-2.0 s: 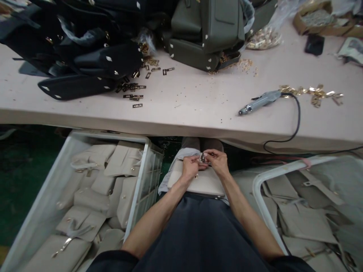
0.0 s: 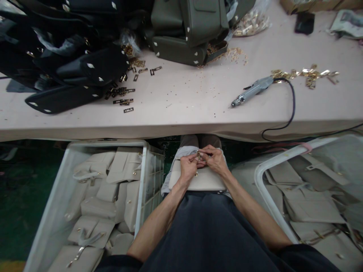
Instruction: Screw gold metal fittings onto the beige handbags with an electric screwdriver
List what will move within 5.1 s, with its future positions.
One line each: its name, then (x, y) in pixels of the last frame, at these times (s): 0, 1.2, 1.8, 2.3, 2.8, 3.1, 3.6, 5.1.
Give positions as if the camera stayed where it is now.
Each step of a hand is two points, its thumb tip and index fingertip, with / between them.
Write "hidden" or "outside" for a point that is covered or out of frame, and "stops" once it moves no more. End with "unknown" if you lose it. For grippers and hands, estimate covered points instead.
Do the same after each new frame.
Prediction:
gray electric screwdriver: (254, 91) (254, 91) (254, 91) (254, 87) (257, 81) (256, 75) (251, 77) hidden
right hand: (202, 153)/(198, 151) (200, 153)/(199, 152) (270, 99)/(267, 100) (249, 83)/(259, 82) (262, 66)/(264, 69) (259, 60)/(261, 66) (256, 62)/(258, 68) unknown

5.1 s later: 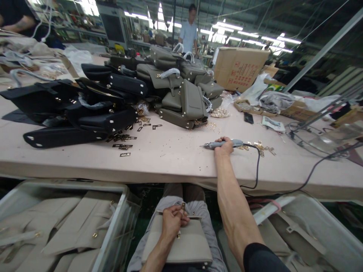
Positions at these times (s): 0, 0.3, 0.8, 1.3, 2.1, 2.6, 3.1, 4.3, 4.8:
beige handbag: (178, 240) (179, 240) (181, 243) (181, 245) (182, 247) (181, 246) (178, 246) (178, 240) (178, 241)
gray electric screwdriver: hidden (234, 157) (213, 200) (210, 200) (203, 201) (198, 200) (231, 165) (222, 144) (222, 144)
gold metal fitting: (183, 206) (183, 210) (185, 212) (185, 212) (183, 214) (184, 213) (183, 213) (183, 207) (183, 208)
left hand: (186, 209)/(185, 209) (187, 211)/(186, 212) (187, 214)/(187, 214) (188, 215)/(188, 215) (186, 216)/(187, 216) (186, 218)/(188, 217) (186, 212)/(186, 213) (186, 209)/(184, 208) (185, 208)/(184, 208)

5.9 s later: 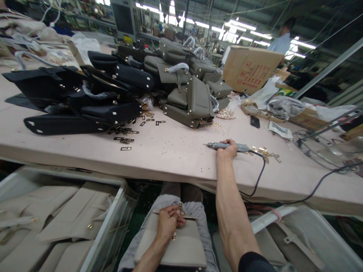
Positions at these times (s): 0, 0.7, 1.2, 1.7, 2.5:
gray electric screwdriver: (228, 147) (236, 158) (214, 207) (208, 209) hidden
left hand: (183, 209)/(182, 209) (183, 211)/(184, 210) (183, 215)/(185, 210) stops
right hand: (229, 141)/(232, 144) (239, 150)/(240, 153) (210, 198)/(212, 197) (202, 199)/(204, 199) unknown

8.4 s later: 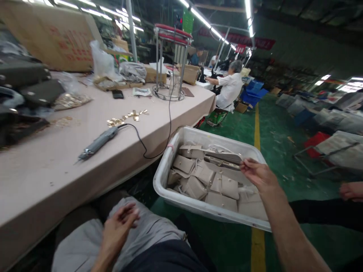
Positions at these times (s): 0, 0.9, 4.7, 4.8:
beige handbag: (222, 161) outside hidden hidden
gold metal fitting: hidden hidden (137, 119) (129, 121)
right hand: (242, 162)/(247, 162) (97, 247)/(95, 233) (137, 124)/(137, 120) (128, 126)/(128, 121)

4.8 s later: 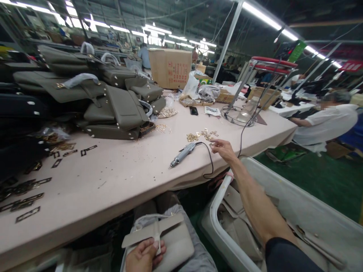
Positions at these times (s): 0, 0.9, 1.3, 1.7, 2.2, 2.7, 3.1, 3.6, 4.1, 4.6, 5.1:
beige handbag: hidden (151, 252) (153, 253) (154, 252) (158, 246) (158, 248) (158, 249) (160, 251) stops
gold metal fitting: (212, 144) (155, 242) (158, 248) (159, 247) (160, 243) (161, 249) (160, 253) (162, 256) stops
right hand: (211, 148)/(210, 143) (154, 241)/(156, 238) (156, 242)/(159, 239) (156, 243)/(159, 241) (159, 249)/(164, 252) (160, 255)/(162, 262) (158, 259)/(161, 264) (159, 263)/(164, 267) (163, 266)/(170, 268) (164, 267)/(170, 259) (163, 267)/(170, 257)

